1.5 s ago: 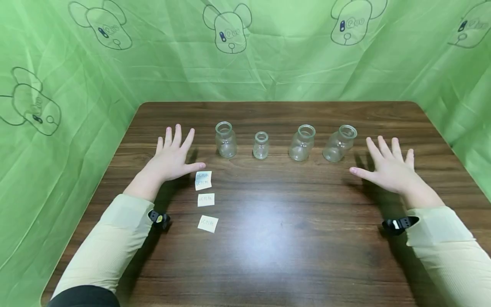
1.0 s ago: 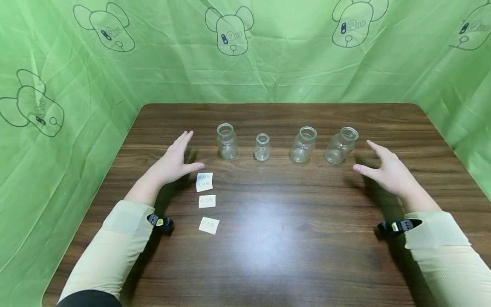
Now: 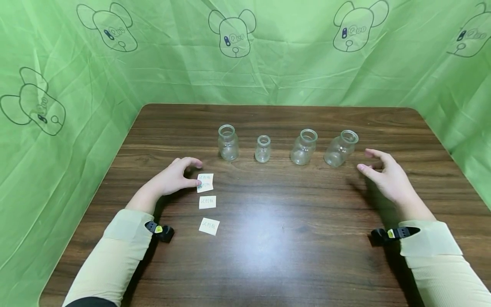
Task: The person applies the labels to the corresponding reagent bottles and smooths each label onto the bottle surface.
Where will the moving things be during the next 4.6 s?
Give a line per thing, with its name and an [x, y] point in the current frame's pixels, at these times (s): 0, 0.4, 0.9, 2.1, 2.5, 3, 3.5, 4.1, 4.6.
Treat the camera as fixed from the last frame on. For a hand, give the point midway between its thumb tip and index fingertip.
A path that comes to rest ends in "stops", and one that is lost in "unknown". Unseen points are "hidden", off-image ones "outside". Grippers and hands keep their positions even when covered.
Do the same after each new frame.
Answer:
white handwritten label: [206, 178] [206, 178] [205, 176] [239, 159] [250, 159] [259, 159] [263, 158] [263, 162] [263, 163]
left hand: [199, 174] [199, 179] [199, 176] [233, 159] [245, 160] [256, 162] [260, 162] [261, 164] [261, 166]
right hand: [365, 157] [362, 159] [360, 161] [290, 166] [266, 164] [264, 161] [265, 162] stops

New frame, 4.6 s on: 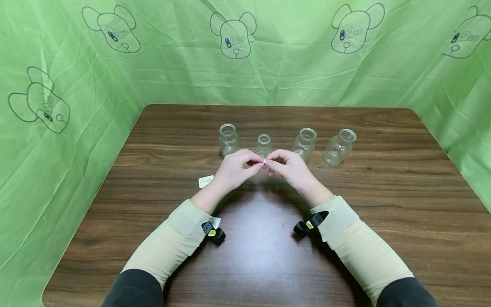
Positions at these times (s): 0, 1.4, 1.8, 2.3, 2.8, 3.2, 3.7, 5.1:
white handwritten label: [264, 160] [265, 163] [263, 162] [258, 162] [256, 161] [253, 160] [254, 160] [306, 161]
label backing paper: hidden hidden [266, 164] [273, 165] [289, 173] [300, 183] [306, 187] [308, 188]
left hand: [262, 164] [262, 165] [254, 164] [246, 164] [245, 162] [242, 161] [243, 160] [304, 167]
right hand: [264, 163] [267, 166] [273, 166] [284, 167] [299, 174] [312, 184] [322, 190] [312, 163]

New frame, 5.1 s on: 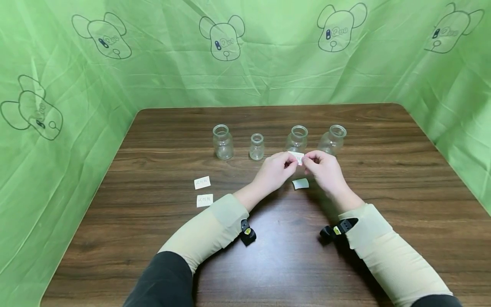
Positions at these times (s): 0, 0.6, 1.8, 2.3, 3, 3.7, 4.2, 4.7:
white handwritten label: [297, 158] [318, 160] [337, 157] [337, 156] [333, 154] stops
left hand: [296, 163] [309, 162] [330, 160] [330, 157] [326, 153] [326, 152] [325, 152] [326, 147]
right hand: [303, 160] [327, 161] [346, 157] [344, 157] [341, 155] [341, 154] [341, 154] [340, 143]

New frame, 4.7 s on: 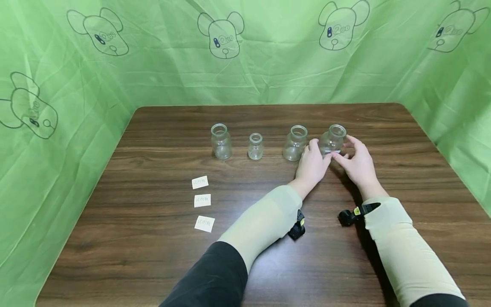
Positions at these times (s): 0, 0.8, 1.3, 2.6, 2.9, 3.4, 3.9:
left hand: [325, 147] [327, 149] [325, 147] [330, 147] [327, 147] [321, 152] [315, 156]
right hand: [340, 144] [343, 146] [341, 151] [343, 149] [343, 148] [347, 147] [350, 149]

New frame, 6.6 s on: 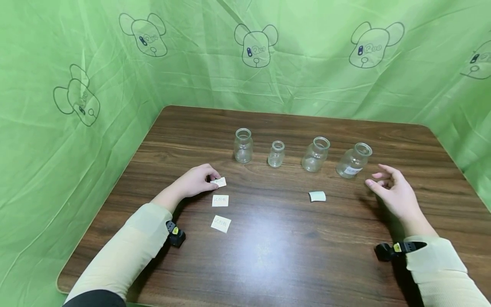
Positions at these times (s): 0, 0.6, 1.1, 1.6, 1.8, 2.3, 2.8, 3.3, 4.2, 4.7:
white handwritten label: [219, 182] [235, 168] [252, 164] [273, 164] [280, 162] [291, 164] [294, 166] [298, 167] [297, 169] [299, 172]
left hand: [216, 184] [232, 169] [250, 166] [271, 165] [278, 163] [292, 167] [294, 169] [296, 170] [296, 172] [299, 173]
right hand: [375, 174] [360, 174] [336, 174] [308, 171] [297, 170] [295, 168] [295, 169] [298, 170] [297, 172] [300, 174]

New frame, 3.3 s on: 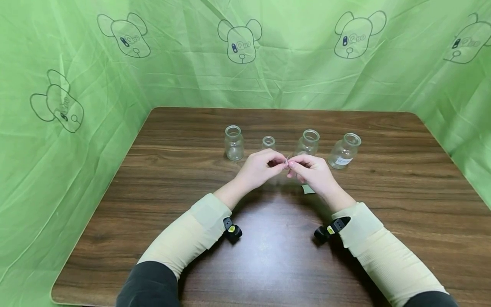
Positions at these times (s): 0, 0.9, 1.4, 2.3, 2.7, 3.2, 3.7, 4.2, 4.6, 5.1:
white handwritten label: [288, 162] [287, 164] [290, 167] [287, 163] [287, 163] [288, 161] [295, 161] [300, 158] [299, 159] [304, 159]
label backing paper: hidden hidden hidden [299, 167] [315, 178] [320, 186] stops
left hand: [286, 164] [286, 166] [289, 167] [277, 162] [277, 162] [279, 160] [286, 160] [299, 164] [290, 157] [297, 157]
right hand: [288, 164] [287, 166] [291, 169] [311, 174] [324, 182] [335, 192] [310, 170] [301, 162] [307, 163] [310, 164]

